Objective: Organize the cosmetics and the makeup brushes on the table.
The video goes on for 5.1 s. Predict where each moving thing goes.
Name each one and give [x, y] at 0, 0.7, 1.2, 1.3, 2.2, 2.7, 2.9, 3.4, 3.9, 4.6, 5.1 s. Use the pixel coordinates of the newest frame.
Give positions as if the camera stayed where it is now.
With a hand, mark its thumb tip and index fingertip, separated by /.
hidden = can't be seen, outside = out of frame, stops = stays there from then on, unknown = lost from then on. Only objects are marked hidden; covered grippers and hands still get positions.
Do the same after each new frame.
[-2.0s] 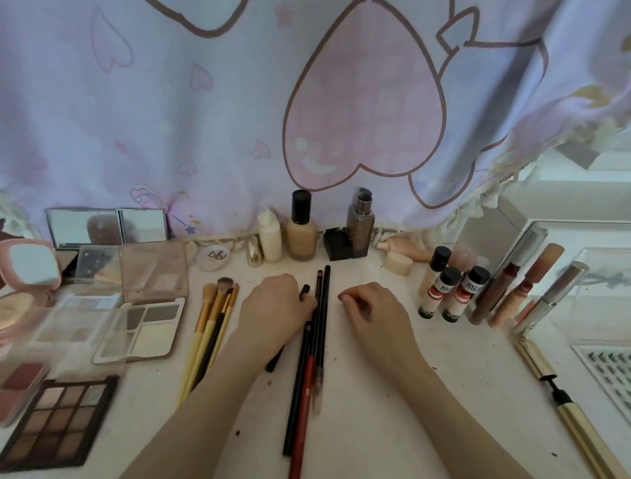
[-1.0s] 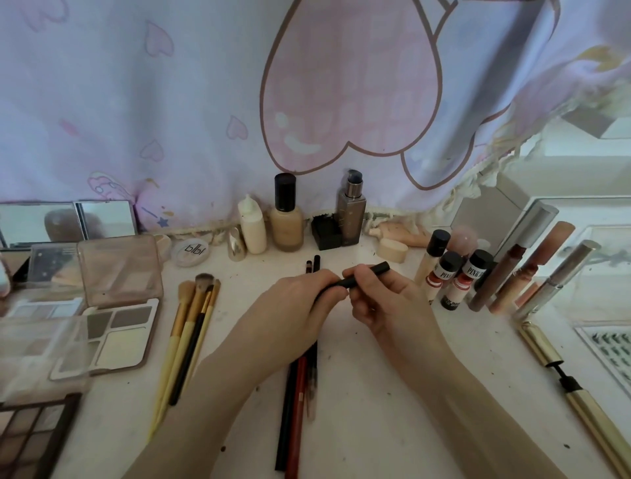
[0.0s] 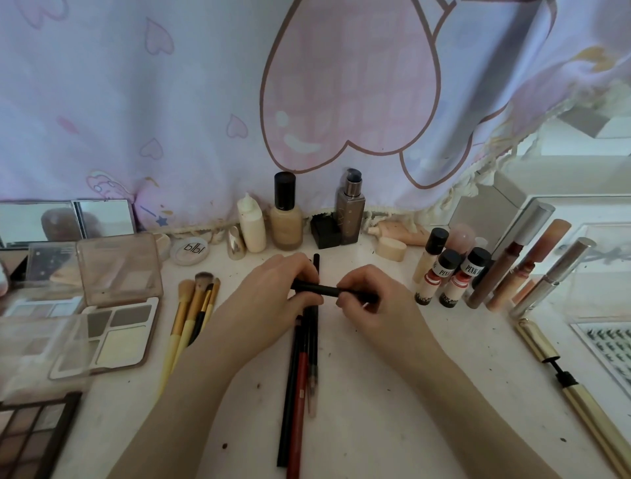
black brow pen: [323, 289] [313, 295] [304, 234] [306, 240] [443, 389] [460, 377] [461, 378] [457, 355] [452, 333] stops
long black makeup pencil: [314, 331] [314, 331] [314, 331] [314, 331] [314, 331] [314, 331] [314, 331] [314, 331] [310, 321] [348, 269] [360, 254]
black brow pen cap: [362, 295] [349, 307] [368, 284] [359, 296] [499, 367] [478, 365] [470, 361] stops
clear pencil cap: [312, 398] [312, 398] [312, 398] [312, 398] [312, 398] [312, 398] [312, 398] [312, 398] [312, 398] [339, 350] [330, 337]
left hand: [326, 291]/[324, 286] [315, 295]/[325, 290] [300, 244]/[308, 246] [302, 243]/[313, 242] [455, 388]/[441, 389] [468, 366]/[454, 356] [466, 364]/[456, 351] [321, 293]/[328, 279] [295, 299]/[297, 271] [293, 284]/[302, 272] [312, 307]/[318, 306]
right hand: [338, 293]/[334, 293] [317, 306]/[320, 297] [351, 275]/[336, 278] [346, 272]/[332, 279] [474, 358]/[480, 338] [476, 349]/[464, 332] [480, 346]/[457, 332] [376, 331]/[369, 324] [311, 301]/[331, 298] [337, 245]/[347, 262] [330, 252]/[323, 279]

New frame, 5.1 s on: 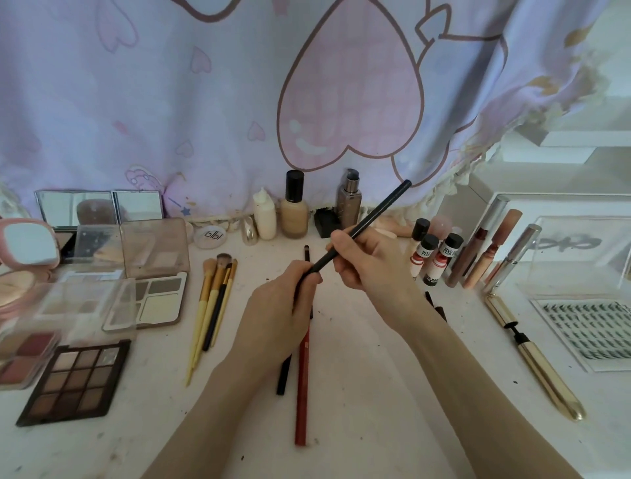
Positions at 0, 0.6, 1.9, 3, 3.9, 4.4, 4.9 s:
long black makeup pencil: [357, 230] [416, 236] [416, 353] [415, 348] stops
slim black eyeliner with pink band: [308, 277] [308, 277] [308, 277] [308, 277] [319, 251] [357, 220] [367, 244]
clear pencil cap: [333, 290] [326, 277] [400, 315] hidden hidden [389, 314] [389, 314]
slim black eyeliner cap: hidden hidden hidden hidden hidden [283, 260] [299, 281]
left hand: [319, 274]/[323, 274] [327, 287]/[327, 279] [402, 307]/[393, 304] [305, 267]/[313, 254] [309, 272]/[307, 272] [276, 264]/[288, 284] [303, 278]/[307, 265]
right hand: [333, 230]/[328, 251] [387, 232]/[373, 247] [414, 320]/[388, 303] [343, 284]/[340, 286] [312, 246]/[316, 255] [347, 208]/[343, 223] [358, 225]/[349, 248]

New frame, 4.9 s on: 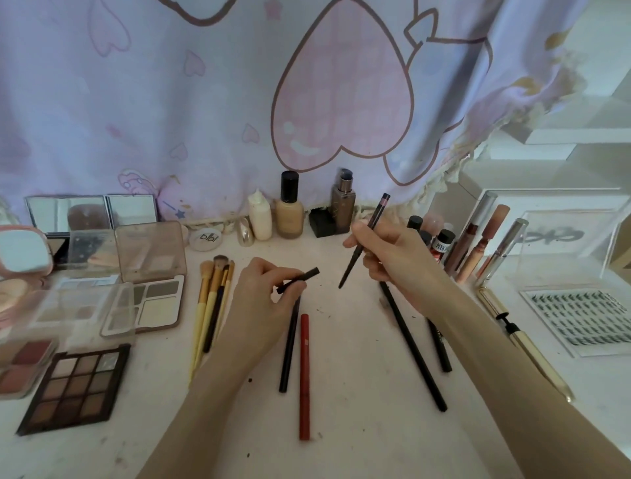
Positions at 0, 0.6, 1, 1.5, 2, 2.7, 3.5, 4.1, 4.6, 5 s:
slim black eyeliner with pink band: [363, 242] [372, 324] [373, 330] [376, 327] [371, 332] stops
red eyeliner pen: [305, 376] [305, 376] [305, 376] [305, 376] [305, 376] [337, 369] [325, 273] [321, 294] [373, 279] [345, 296]
slim black eyeliner with pink band: [290, 342] [290, 342] [290, 342] [290, 342] [290, 342] [281, 313] [219, 349] stops
slim black eyeliner cap: [299, 279] [347, 297] [370, 301] [378, 318] [357, 309] stops
left hand: [301, 277]/[304, 264] [338, 291]/[336, 275] [356, 295]/[352, 291] [356, 297]/[360, 290] [308, 283]/[316, 273] [289, 297]/[291, 276] [321, 288]/[325, 280] [296, 288]/[303, 283] [278, 259]/[292, 274] [306, 290]/[296, 292]
right hand: [354, 223]/[345, 246] [340, 351]/[344, 299] [351, 344]/[351, 306] [361, 336]/[358, 303] [336, 312]/[324, 295] [308, 313]/[311, 300] [344, 244]/[342, 246] [332, 287]/[322, 301] [381, 276]/[373, 271] [346, 284]/[349, 301]

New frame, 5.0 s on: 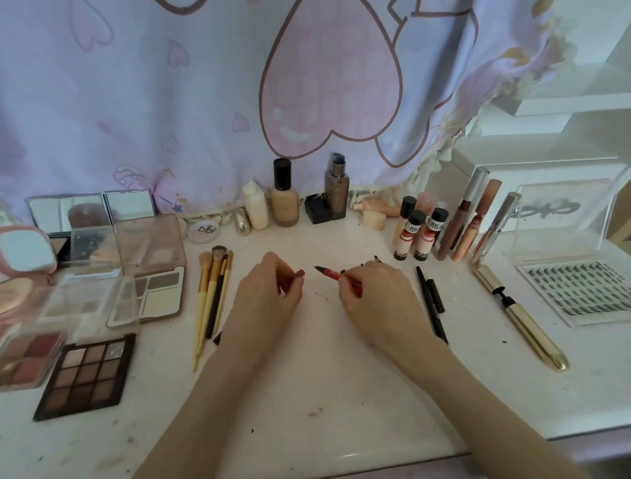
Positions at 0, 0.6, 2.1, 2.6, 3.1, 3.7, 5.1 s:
long black makeup pencil: [406, 315] [406, 315] hidden hidden hidden hidden [399, 303]
red eyeliner pen: [340, 278] [330, 290] [336, 298] stops
slim black eyeliner with pink band: [218, 338] [218, 338] [318, 253] [327, 251] [277, 265] [310, 289] [315, 296]
red eyeliner cap: [294, 278] [313, 280] [321, 285] stops
slim black eyeliner cap: hidden hidden [362, 232] [375, 227] [336, 248] [329, 262] [310, 290]
left hand: [303, 274]/[292, 276] [315, 288]/[319, 279] [307, 265]/[293, 272] [296, 262]/[300, 281] [270, 267]/[275, 259] [311, 295]/[308, 289] [302, 285]/[312, 267]
right hand: [341, 266]/[346, 283] [327, 288]/[328, 282] [350, 230]/[340, 232] [377, 221]/[368, 223] [337, 254]/[345, 248] [330, 265]/[336, 267] [388, 292]/[380, 279]

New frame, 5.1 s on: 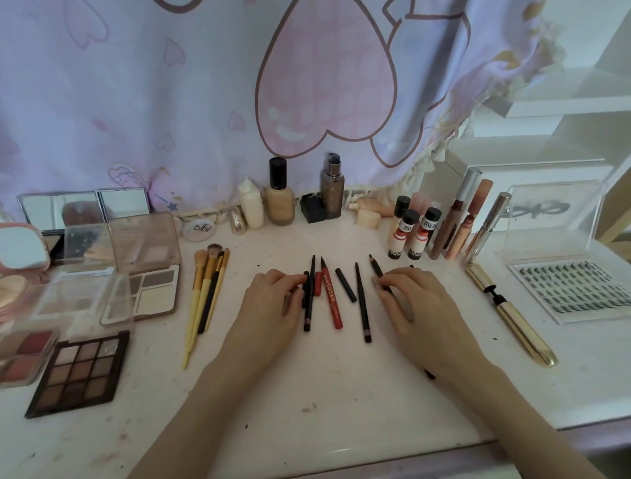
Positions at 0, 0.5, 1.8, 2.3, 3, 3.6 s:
black brow pen: hidden [422, 300] [407, 300] [407, 300] hidden hidden
long black makeup pencil: [392, 301] [396, 309] [398, 313] [398, 313] [371, 284] [362, 284]
red eyeliner pen: [331, 294] [336, 294] [337, 292] [337, 292] [344, 286] [340, 279]
slim black eyeliner with pink band: [310, 294] [317, 274] [319, 265] [319, 265] [325, 266] [320, 257]
left hand: [297, 283]/[306, 265] [344, 308]/[340, 266] [345, 312]/[346, 272] [346, 311]/[347, 270] [358, 312]/[359, 268] [361, 302]/[351, 257]
right hand: [381, 290]/[374, 277] [388, 303]/[402, 263] [409, 279]/[409, 260] [392, 283]/[389, 271] [372, 289]/[368, 256] [359, 275]/[354, 248]

